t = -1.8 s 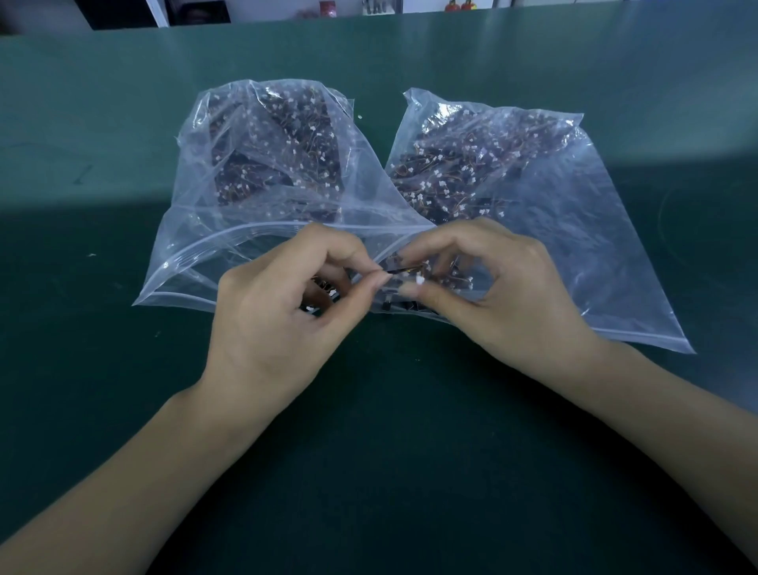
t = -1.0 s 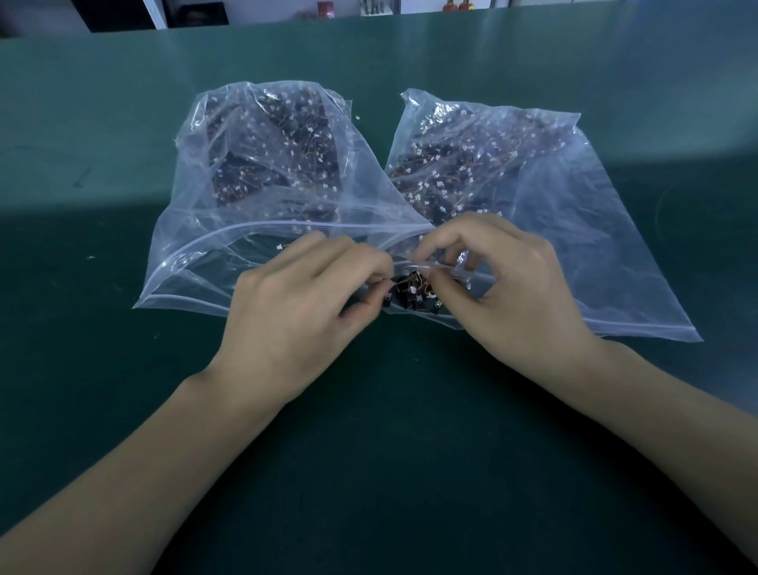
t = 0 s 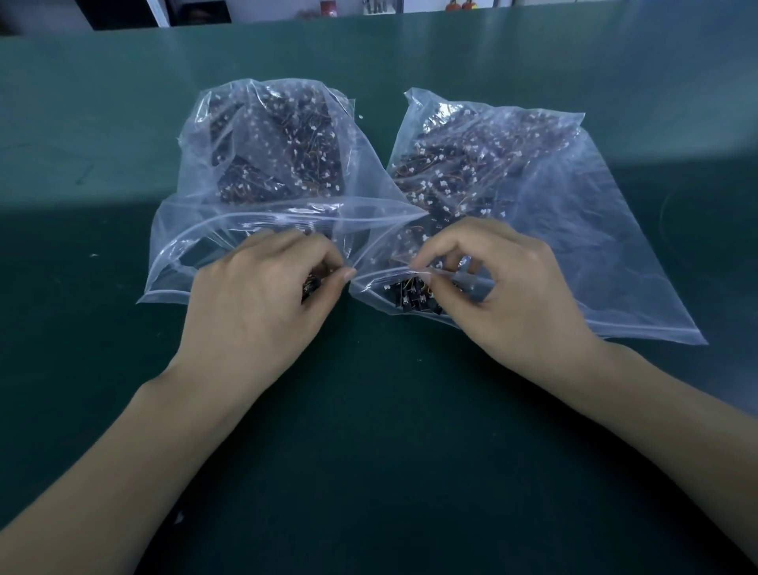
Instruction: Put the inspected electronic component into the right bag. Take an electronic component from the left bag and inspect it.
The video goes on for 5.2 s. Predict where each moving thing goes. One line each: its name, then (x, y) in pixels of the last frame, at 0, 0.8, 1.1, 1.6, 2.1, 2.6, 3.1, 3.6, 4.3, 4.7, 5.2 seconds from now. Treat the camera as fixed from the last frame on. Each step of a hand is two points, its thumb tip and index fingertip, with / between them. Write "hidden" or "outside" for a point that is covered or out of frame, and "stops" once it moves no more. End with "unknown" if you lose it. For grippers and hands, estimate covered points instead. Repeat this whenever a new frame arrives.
small black wired circuit board: hidden (333, 259) (399, 277) (400, 267) (402, 271) (402, 275) (388, 261) (409, 291) hidden hidden hidden
left hand: (348, 268)/(332, 271) (348, 253)/(344, 246) (386, 280)/(395, 260) (385, 275)/(385, 267) (378, 275)/(375, 272) (378, 276)/(375, 276) (366, 266)/(366, 266) (380, 293)/(380, 297) (389, 289)/(389, 294) (341, 268)/(309, 261) (337, 277)/(331, 275)
right hand: (436, 276)/(423, 271) (406, 289)/(404, 253) (408, 283)/(408, 285) (417, 271)/(425, 261) (411, 278)/(422, 271) (411, 279)/(421, 275) (408, 305)/(406, 255) (446, 269)/(425, 251) (435, 281)/(414, 265) (432, 278)/(416, 262) (432, 277)/(417, 269)

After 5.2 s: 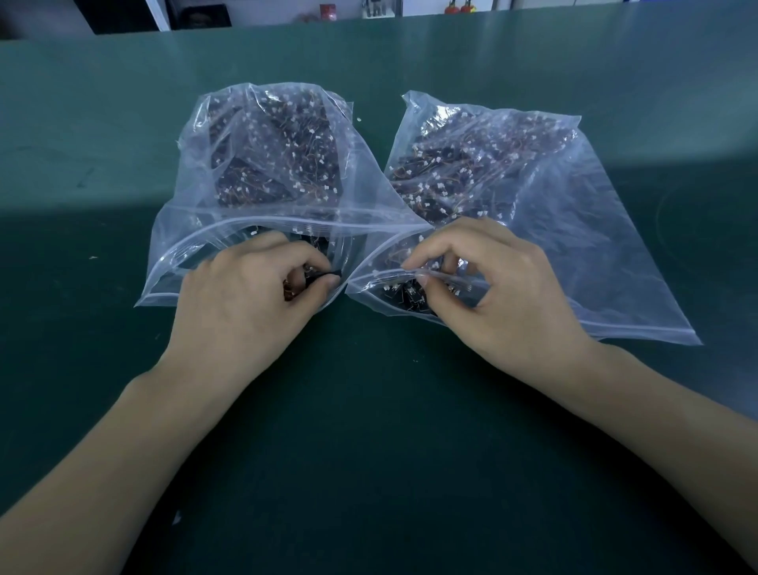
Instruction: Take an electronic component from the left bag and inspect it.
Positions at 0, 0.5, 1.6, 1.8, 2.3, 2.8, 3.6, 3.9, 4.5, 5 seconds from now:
small black wired circuit board: (322, 274) (312, 259) (392, 295) (389, 292) (385, 284) (385, 284) (385, 283) (376, 276) (402, 287) hidden
left hand: (334, 279)/(328, 277) (312, 248)/(318, 255) (380, 291)/(373, 305) (366, 282)/(365, 303) (358, 275)/(354, 300) (362, 284)/(351, 310) (360, 279)/(356, 304) (347, 273)/(350, 292) (365, 274)/(366, 285) (376, 285)/(379, 284)
right hand: (428, 279)/(413, 271) (416, 294)/(407, 270) (403, 293)/(407, 301) (399, 295)/(401, 294) (399, 292)/(399, 297) (404, 292)/(402, 294) (404, 292)/(404, 294) (404, 307)/(401, 278) (433, 271)/(423, 268) (434, 271)/(424, 268)

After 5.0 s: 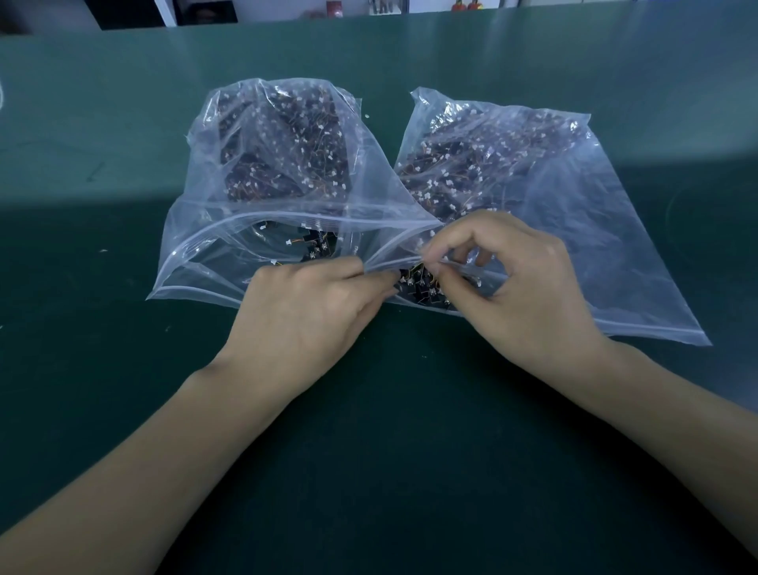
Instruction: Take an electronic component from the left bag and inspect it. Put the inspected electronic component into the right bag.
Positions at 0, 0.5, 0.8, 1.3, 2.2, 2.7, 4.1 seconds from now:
small black wired circuit board: hidden hidden hidden (343, 245) (403, 278) (402, 271) (399, 271)
left hand: (386, 281)/(388, 279) (328, 249)/(317, 266) (318, 264)/(317, 252) (332, 241)/(332, 241) (393, 282)/(398, 250) (384, 274)/(395, 249) (377, 273)/(368, 272)
right hand: (443, 267)/(434, 263) (440, 270)/(434, 266) (441, 272)/(432, 270) (417, 289)/(424, 278) (416, 282)/(409, 282) (426, 267)/(421, 269) (421, 274)/(415, 266)

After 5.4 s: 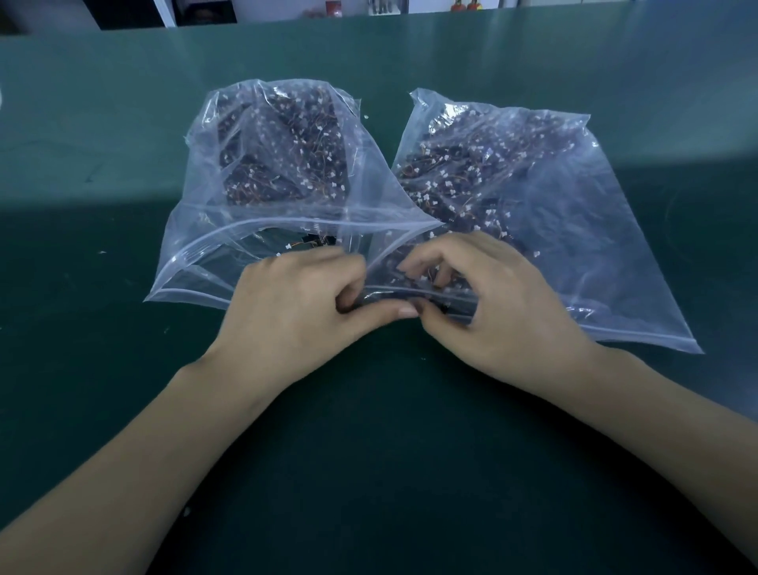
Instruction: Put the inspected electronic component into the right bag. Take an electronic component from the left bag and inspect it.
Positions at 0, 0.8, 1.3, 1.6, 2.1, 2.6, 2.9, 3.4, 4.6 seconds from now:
small black wired circuit board: hidden hidden (353, 265) (403, 282) (400, 271) (389, 275) (393, 274) (398, 274) (428, 283)
left hand: (413, 298)/(333, 303) (330, 272)/(322, 271) (349, 257)/(340, 257) (390, 286)/(390, 269) (395, 283)/(389, 260) (374, 275)/(372, 286) (378, 275)/(376, 285) (386, 273)/(384, 286) (404, 276)/(411, 277)
right hand: (420, 303)/(409, 272) (419, 300)/(410, 275) (410, 301)/(405, 262) (405, 292)/(404, 281) (397, 287)/(409, 291) (407, 278)/(406, 279) (408, 278)/(408, 282) (411, 277)/(411, 283) (446, 267)/(428, 263)

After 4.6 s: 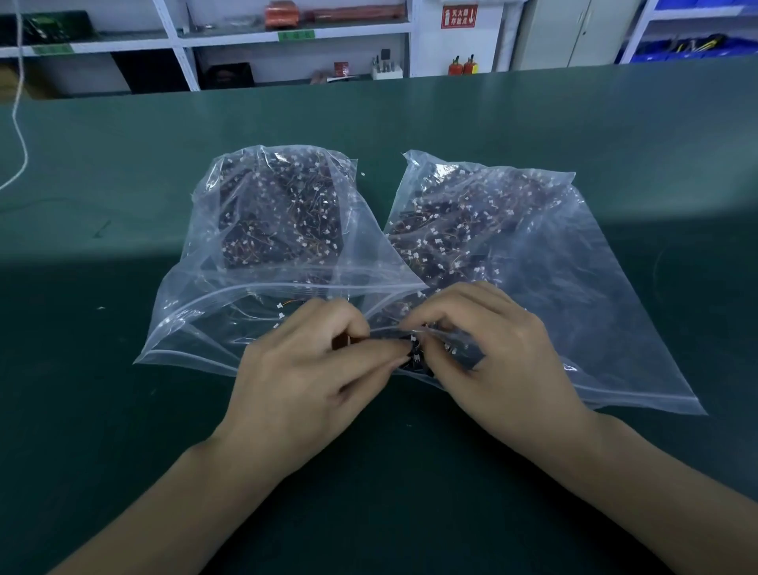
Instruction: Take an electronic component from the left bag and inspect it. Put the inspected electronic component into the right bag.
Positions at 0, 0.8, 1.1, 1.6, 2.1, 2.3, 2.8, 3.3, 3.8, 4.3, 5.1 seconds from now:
small black wired circuit board: hidden hidden hidden (296, 325) (388, 337) (392, 332) (384, 340) (377, 337) (380, 344) (380, 344) (374, 340)
left hand: (389, 343)/(396, 342) (374, 349)/(349, 382) (310, 319)/(300, 325) (313, 313)/(306, 329) (353, 326)/(364, 326) (355, 335)/(367, 332) (349, 335)/(356, 348) (361, 338)/(367, 342) (362, 349)/(365, 352) (362, 347)/(365, 354) (346, 335)/(361, 341)
right hand: (431, 331)/(412, 329) (424, 342)/(409, 338) (416, 351)/(400, 346) (394, 372)/(393, 346) (400, 338)/(400, 328) (407, 335)/(402, 331) (387, 363)/(391, 340) (395, 343)/(393, 349) (395, 352)/(393, 357) (397, 351)/(394, 354) (417, 346)/(399, 323)

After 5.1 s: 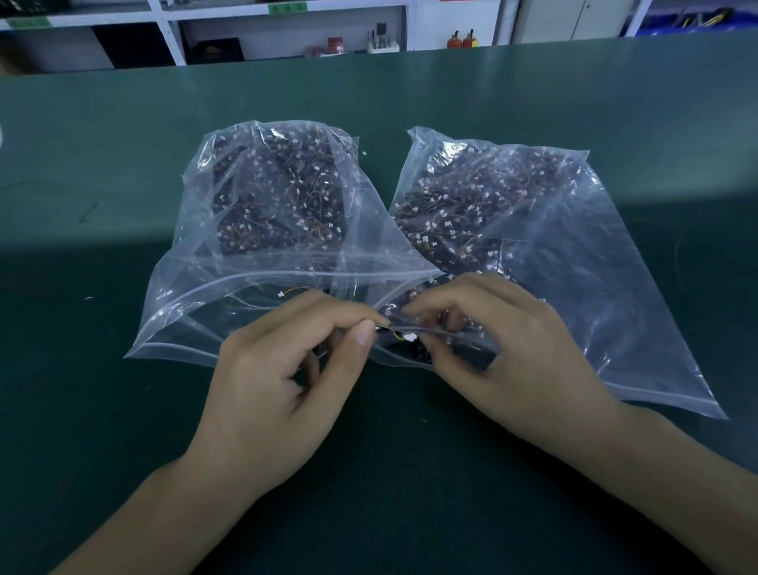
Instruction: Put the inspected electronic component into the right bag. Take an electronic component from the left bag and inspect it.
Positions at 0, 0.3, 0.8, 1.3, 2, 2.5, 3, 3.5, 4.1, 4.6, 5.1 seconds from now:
small black wired circuit board: (388, 331) (411, 340) hidden hidden hidden hidden hidden hidden hidden hidden hidden
small black wired circuit board: hidden hidden hidden hidden hidden (392, 339) (398, 340) (398, 337) (397, 335) (385, 331) (416, 339)
left hand: (358, 326)/(374, 332) (376, 332)/(383, 327) (348, 349)/(368, 348) (331, 310)/(304, 341) (319, 312)/(314, 321) (385, 343)/(375, 336) (395, 348)/(385, 336) (386, 344)/(383, 335) (386, 343)/(380, 337) (354, 320)/(363, 324) (381, 329)/(379, 344)
right hand: (432, 336)/(413, 312) (436, 322)/(429, 309) (433, 327)/(425, 315) (429, 331)/(424, 319) (429, 330)/(424, 326) (412, 339)/(413, 320) (421, 333)/(421, 333) (421, 331)/(420, 331) (419, 331)/(418, 329) (437, 356)/(413, 320) (457, 322)/(433, 305)

